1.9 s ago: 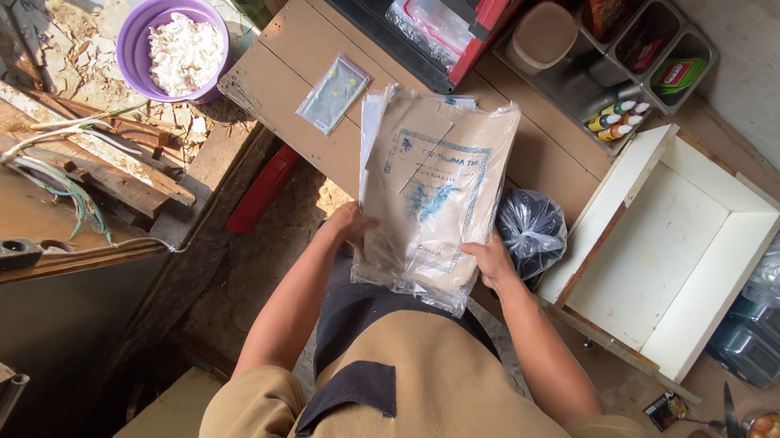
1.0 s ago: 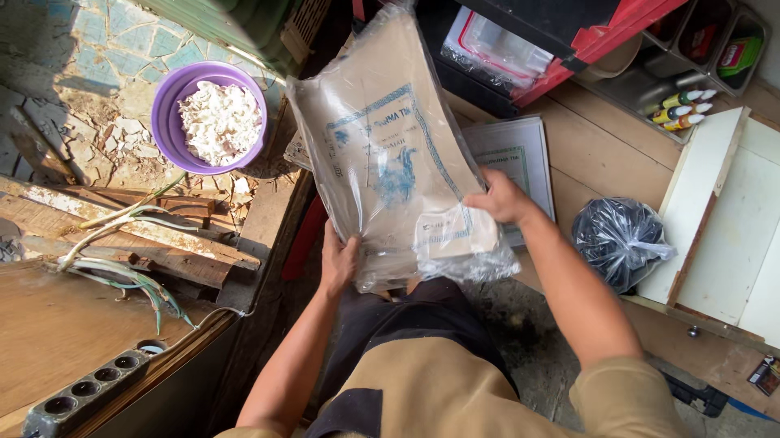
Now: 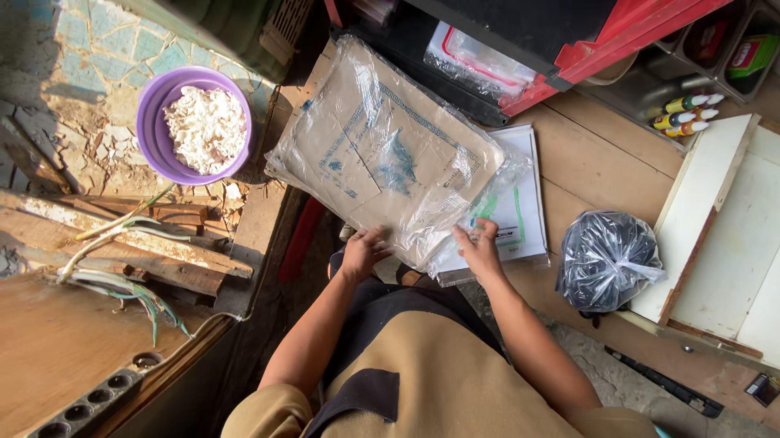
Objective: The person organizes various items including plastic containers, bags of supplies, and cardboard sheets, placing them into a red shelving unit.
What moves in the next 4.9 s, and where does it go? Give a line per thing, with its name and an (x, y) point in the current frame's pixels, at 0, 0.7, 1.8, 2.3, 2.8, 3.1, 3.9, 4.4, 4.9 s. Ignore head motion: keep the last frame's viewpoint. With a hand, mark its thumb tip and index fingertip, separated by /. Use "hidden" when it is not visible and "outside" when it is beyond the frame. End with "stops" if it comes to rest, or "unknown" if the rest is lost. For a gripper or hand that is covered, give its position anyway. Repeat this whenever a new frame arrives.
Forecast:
plastic-wrapped pack of brown paper with blue print: (390, 158) (382, 176) (348, 143) stops
left hand: (379, 225)/(380, 228) (337, 155)/(339, 158) outside outside (479, 1)/outside outside outside outside outside
right hand: (457, 228)/(480, 218) (454, 202)/(477, 183) outside outside outside (438, 50)/(432, 31) outside outside outside

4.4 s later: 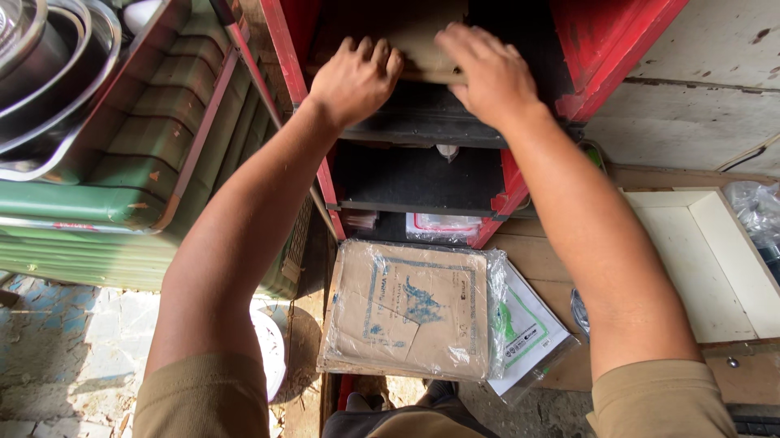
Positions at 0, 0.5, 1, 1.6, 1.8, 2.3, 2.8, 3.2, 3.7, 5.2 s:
plastic-wrapped pack of brown paper with blue print: (414, 308) (414, 308) (414, 308) (414, 308) (414, 308) (414, 308) (414, 308) (446, 299) (412, 326) (482, 377)
stack of flat brown cardboard box blanks: (408, 34) (454, 135) (511, 260) (444, 331) (496, 334) (548, 303) (542, 305) (580, 292) stops
left hand: (383, 71)/(388, 45) (400, 135)/(388, 119) (417, 216)/(441, 195) (411, 350)/(406, 326) (474, 361)/(469, 331) (533, 324)/(528, 304) (531, 322)/(510, 306) (391, 360)/(389, 371) (404, 368)/(399, 383) (391, 367)/(368, 338)
right hand: (452, 93)/(444, 41) (536, 142)/(530, 144) (586, 349)/(575, 348) (515, 418)/(526, 382) (572, 411)/(571, 387) (584, 366)/(589, 354) (581, 357)/(583, 349) (515, 322)/(519, 302) (439, 285)/(445, 259) (519, 327)/(495, 284)

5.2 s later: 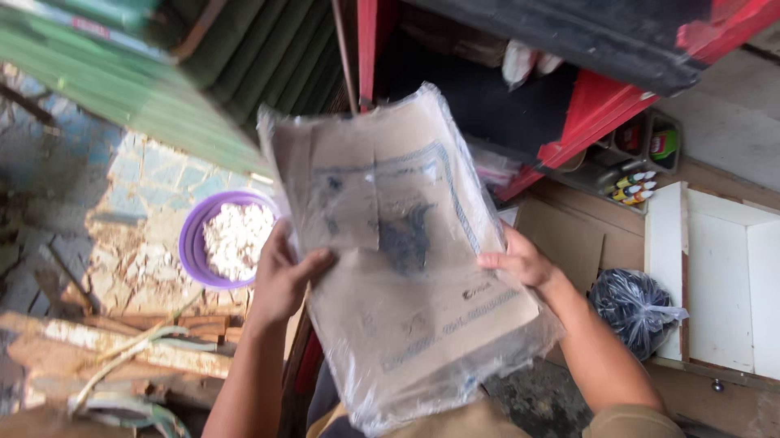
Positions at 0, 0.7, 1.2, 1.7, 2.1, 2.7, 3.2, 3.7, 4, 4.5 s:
plastic-wrapped pack of brown paper with blue print: (402, 253) (577, 44) outside outside outside outside outside outside outside outside
left hand: (329, 248)/(315, 217) outside outside outside outside outside outside outside outside outside
right hand: (483, 260)/(472, 214) (700, 116)/(698, 72) outside outside outside outside (639, 16)/outside outside outside outside

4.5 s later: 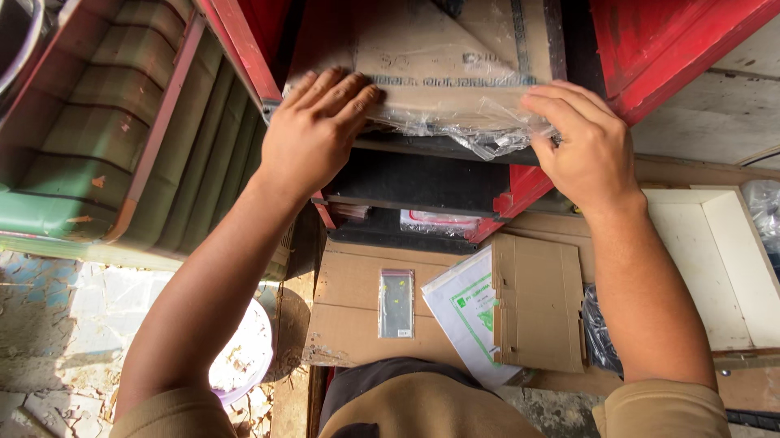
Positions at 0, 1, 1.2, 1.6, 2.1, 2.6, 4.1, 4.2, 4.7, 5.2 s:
plastic-wrapped pack of brown paper with blue print: (427, 51) (437, 39) (440, 36) (452, 35) (433, 40) (472, 61) (472, 3) (466, 5) (477, 9) (472, 13)
left hand: (364, 114)/(377, 81) (323, 137)/(339, 114) (340, 147)/(338, 129) (336, 121)/(354, 87) (358, 139)/(372, 101) (414, 204)/(430, 159) (409, 71)/(417, 24) (413, 70)/(420, 38) (407, 62)/(405, 14) (403, 60)/outside
right hand: (533, 127)/(528, 101) (543, 145)/(545, 143) (548, 160)/(541, 153) (554, 131)/(578, 94) (560, 132)/(555, 102) (561, 115)/(549, 95) (577, 31)/outside (579, 6)/outside (567, 34)/outside outside

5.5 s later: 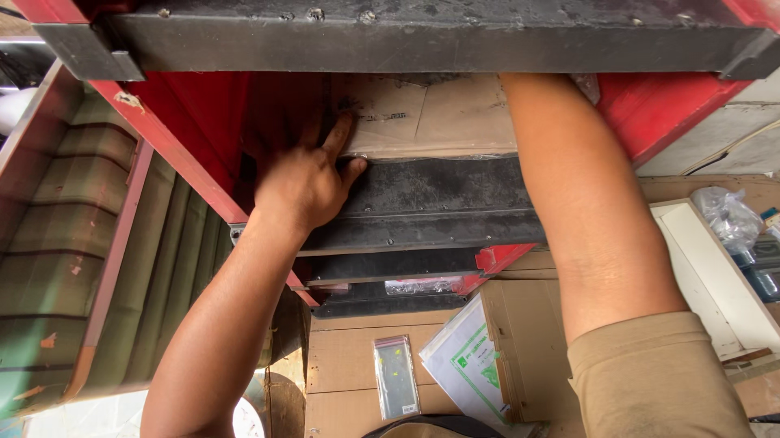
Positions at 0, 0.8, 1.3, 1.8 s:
plastic-wrapped pack of brown paper with blue print: (427, 107) (424, 120) (450, 109) (457, 125)
left hand: (364, 161)/(347, 108) (350, 177)/(344, 120) (335, 160)/(344, 131) (335, 174)/(346, 146)
right hand: (449, 52)/(470, 24) (402, 161)/(411, 96) (501, 175)/(483, 135) (513, 187)/(494, 154)

